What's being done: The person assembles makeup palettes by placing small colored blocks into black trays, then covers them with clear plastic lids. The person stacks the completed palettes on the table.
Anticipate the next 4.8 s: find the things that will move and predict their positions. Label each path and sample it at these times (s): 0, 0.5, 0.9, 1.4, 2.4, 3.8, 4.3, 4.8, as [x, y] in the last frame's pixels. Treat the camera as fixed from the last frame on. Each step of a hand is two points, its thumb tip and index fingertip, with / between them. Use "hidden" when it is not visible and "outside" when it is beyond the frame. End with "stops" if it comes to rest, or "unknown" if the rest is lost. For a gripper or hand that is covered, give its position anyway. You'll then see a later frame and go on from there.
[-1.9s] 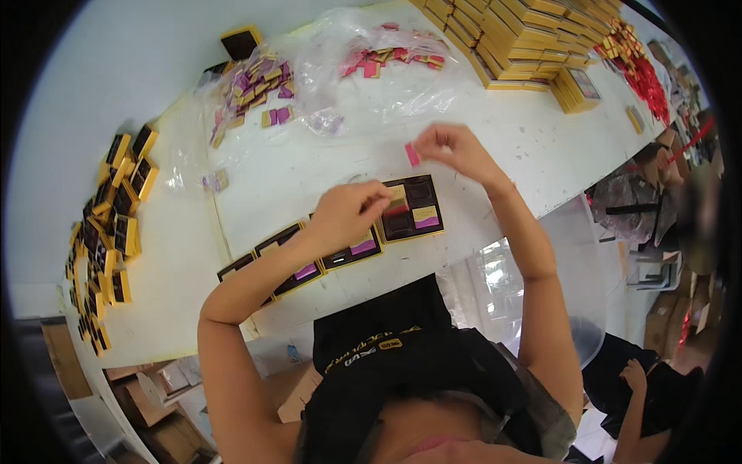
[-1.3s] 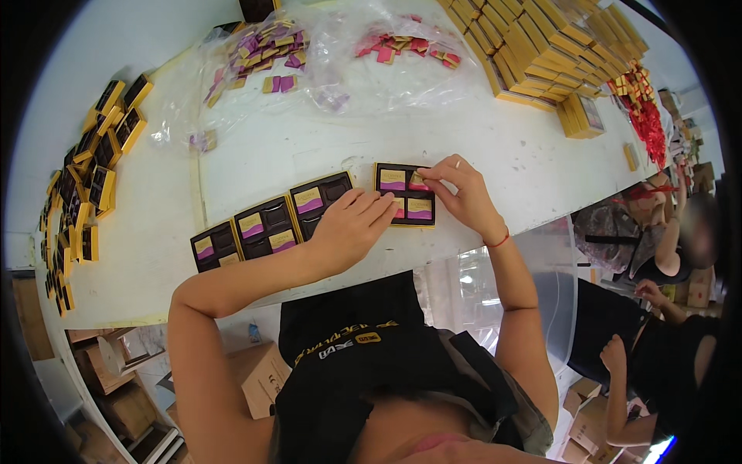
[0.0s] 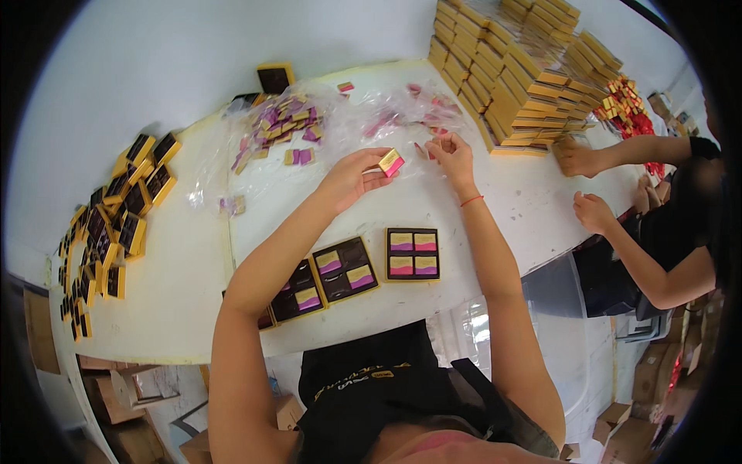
pink and gold block: [391, 162] [323, 255] [341, 285] stops
pink and gold block: [424, 150] [365, 208] [351, 249] [362, 255] stops
pink and gold block: hidden hidden hidden hidden [376, 131] [287, 304] [290, 307] [294, 306]
pink and gold block: hidden hidden hidden hidden [424, 149] [306, 277] stops
left hand: [378, 156]/[389, 151] [321, 255]/[328, 239] [339, 284]/[341, 276] [346, 306]/[347, 285] [370, 139]/[373, 125] [284, 300]/[280, 298] [295, 308]/[290, 294] [304, 324]/[298, 301]
right hand: [427, 147]/[433, 144] [373, 206]/[368, 191] [361, 244]/[346, 241] [374, 270]/[363, 261] [426, 145]/[421, 141] [321, 292]/[306, 272] [334, 317]/[303, 269] [335, 317]/[307, 277]

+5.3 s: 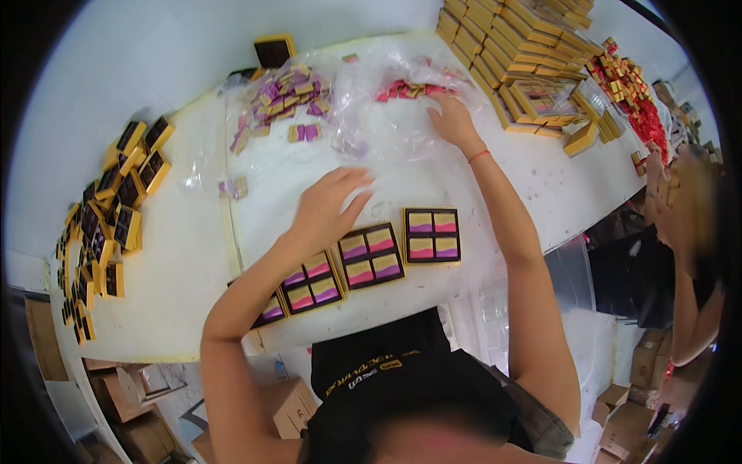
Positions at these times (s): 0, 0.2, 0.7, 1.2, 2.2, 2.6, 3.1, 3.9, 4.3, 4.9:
pink and gold block: hidden hidden [377, 101] [239, 280] [232, 327] [239, 325] [245, 322] [250, 306] stops
pink and gold block: hidden hidden hidden [409, 112] [260, 290] [253, 291] [256, 289] [263, 276] stops
left hand: [364, 197]/[364, 181] [386, 116]/[373, 102] [381, 112]/[375, 100] [243, 270]/[236, 255] [255, 324]/[240, 310] [271, 328]/[250, 310] [276, 327]/[256, 312] [269, 327]/[249, 310] [266, 316]/[249, 302] [359, 319]/[363, 309]
right hand: [423, 113]/[425, 101] [429, 103]/[437, 103] [430, 95]/[435, 98] [403, 117]/[401, 110] [281, 292]/[275, 286] [265, 292]/[265, 283] [266, 281]/[252, 282] [268, 230]/[259, 213] [566, 255]/[560, 246] [516, 380]/[499, 386]

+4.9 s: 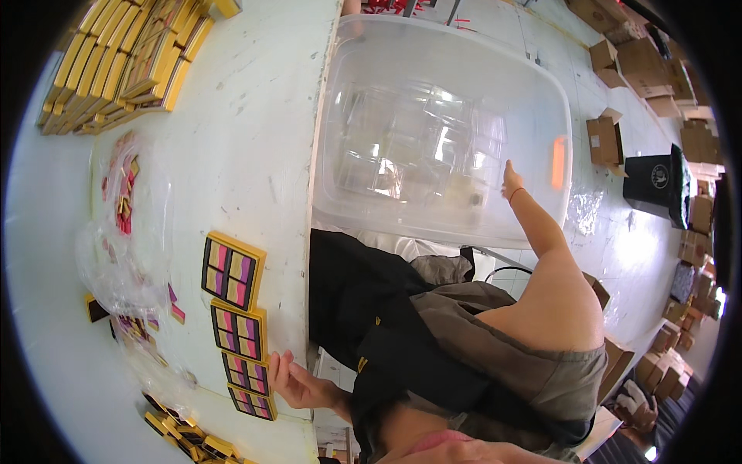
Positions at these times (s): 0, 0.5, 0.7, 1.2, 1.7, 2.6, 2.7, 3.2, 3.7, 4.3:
clear plastic lid: hidden hidden hidden [485, 152] [432, 95] [157, 327] [191, 315] [210, 300] [216, 286] [216, 285]
clear plastic lid: hidden hidden hidden hidden hidden [192, 416] [208, 417] [245, 399] stops
left hand: [285, 365]/[280, 354] [295, 333]/[293, 325] [295, 329]/[293, 322] [298, 328]/[294, 322] [307, 339]/[295, 336] [204, 412]/[192, 410] [222, 419]/[208, 417] [281, 401]/[254, 406] [279, 397]/[232, 392] [282, 399]/[232, 391]
right hand: [515, 161]/[510, 179] [496, 163]/[488, 171] [501, 160]/[487, 163] [497, 150]/[493, 150] [452, 87]/[425, 87] [184, 284]/[159, 296] [227, 272]/[191, 287] [262, 274]/[206, 275] [266, 257]/[207, 262] [271, 255]/[213, 264]

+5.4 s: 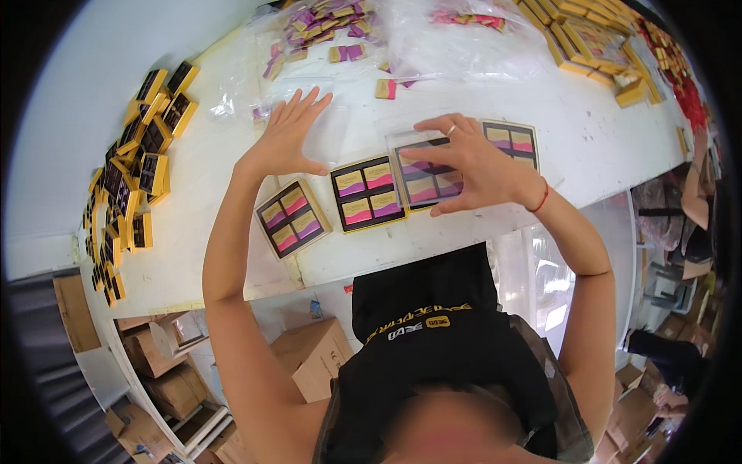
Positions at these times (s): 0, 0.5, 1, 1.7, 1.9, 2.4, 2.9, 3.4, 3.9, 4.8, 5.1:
black and gold palette tray: [509, 148] [509, 148] [509, 148] [509, 148] [509, 148] [509, 148] [502, 151] [496, 133] [412, 192] [572, 87] [567, 84]
black and gold palette tray: [429, 174] [429, 174] [430, 166] [454, 127] [456, 130] [424, 158] [369, 203] [369, 203] [511, 123] [596, 82] [591, 79]
black and gold palette tray: [368, 193] [368, 193] [375, 192] [376, 192] [383, 193] [379, 193] [379, 193] hidden hidden [584, 84] [578, 82]
black and gold palette tray: [292, 218] [292, 218] [292, 218] [292, 218] [292, 218] [292, 218] [281, 225] [382, 204] [373, 207] [608, 81] [606, 76]
clear plastic lid: [509, 147] [509, 147] [509, 147] [509, 147] [509, 147] [509, 147] [504, 150] [499, 134] [419, 189] hidden hidden
clear plastic lid: [292, 218] [292, 218] [292, 218] [292, 218] [292, 218] [292, 218] [280, 226] [382, 204] [373, 207] [610, 81] [609, 75]
clear plastic lid: [424, 169] [455, 136] [431, 166] [456, 125] [464, 128] [448, 146] [394, 198] hidden hidden hidden hidden
clear plastic lid: [307, 139] [355, 184] [372, 191] [377, 192] [383, 193] [379, 193] [379, 193] hidden hidden hidden hidden
left hand: [323, 163]/[329, 100] [362, 223]/[360, 144] [387, 225]/[384, 155] [390, 226]/[393, 155] [401, 222]/[401, 163] [345, 137]/[343, 121] [295, 254]/[267, 210] [408, 253]/[386, 178] [323, 243]/[351, 202] [562, 123]/[553, 101] [217, 139]/[187, 137]
right hand: [437, 204]/[406, 149] [460, 153]/[450, 119] [428, 146]/[414, 132] [466, 169]/[434, 96] [469, 177]/[443, 90] [445, 204]/[413, 117] [512, 189]/[495, 117] [499, 182]/[500, 110] [441, 276]/[426, 161] [620, 99]/[619, 100] [571, 135]/[585, 118]

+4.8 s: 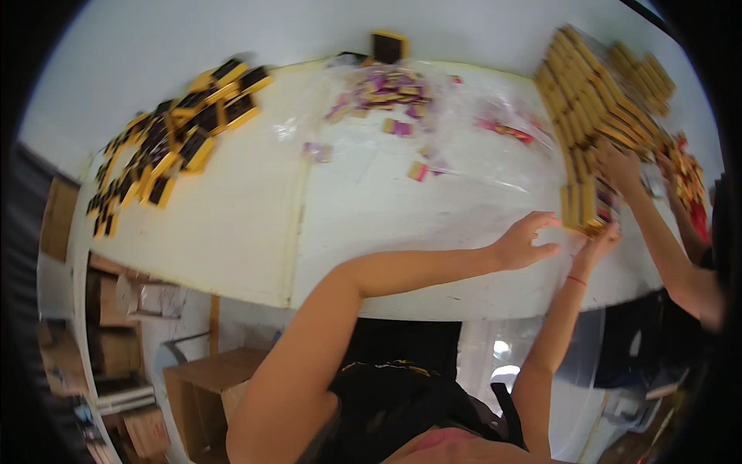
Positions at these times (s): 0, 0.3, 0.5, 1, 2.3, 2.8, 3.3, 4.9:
black and gold palette tray: hidden [182, 155] [184, 159] [225, 170] [420, 235] [419, 239] [421, 238] [454, 241]
black and gold palette tray: hidden hidden hidden [181, 167] [284, 212] [410, 235] stops
black and gold palette tray: hidden [231, 115] [231, 115] [231, 115] [231, 115] [231, 115] [234, 115] [345, 230]
left hand: [547, 236]/[546, 216] [257, 156]/[233, 140] [199, 180]/[186, 171] [241, 184]/[213, 165] [310, 237]/[299, 221] [264, 135]/[254, 125] [246, 139]/[232, 126] [224, 138]/[199, 136]
right hand: [610, 221]/[610, 221] [552, 247]/[570, 235] [501, 240]/[523, 217] [503, 240]/[512, 220] [439, 226]/[432, 206] [447, 211]/[450, 194] [434, 218]/[438, 201] [468, 241]/[475, 217]

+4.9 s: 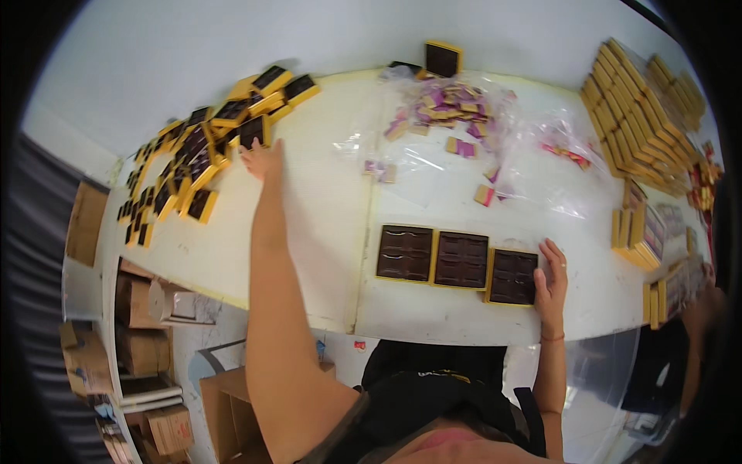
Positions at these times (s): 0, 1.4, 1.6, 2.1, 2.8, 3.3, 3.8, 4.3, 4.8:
black and gold palette tray: [255, 133] [376, 249] stops
purple and gold block: [453, 146] [451, 142] [442, 142] [351, 227] [362, 235] [365, 236] [369, 237] hidden hidden
purple and gold block: [467, 150] [465, 148] [472, 147] [397, 253] [396, 253] [383, 259] stops
purple and gold block: hidden hidden hidden hidden hidden hidden hidden [447, 129] [413, 209]
purple and gold block: hidden hidden hidden hidden hidden hidden hidden [470, 140] [454, 237]
left hand: [279, 143]/[252, 140] [454, 150]/[446, 137] [447, 151]/[441, 144] [351, 226]/[353, 211] [358, 233]/[372, 223] [360, 250]/[370, 225] [401, 186]/[403, 169] [443, 138]/[443, 129] [407, 217]/[405, 206]
right hand: [536, 269]/[543, 245] [471, 150]/[471, 144] [469, 153]/[471, 150] [418, 259]/[404, 251] [402, 263]/[401, 252] [391, 262]/[381, 254] [449, 159]/[444, 154] [470, 140]/[474, 139] [462, 236]/[461, 230]

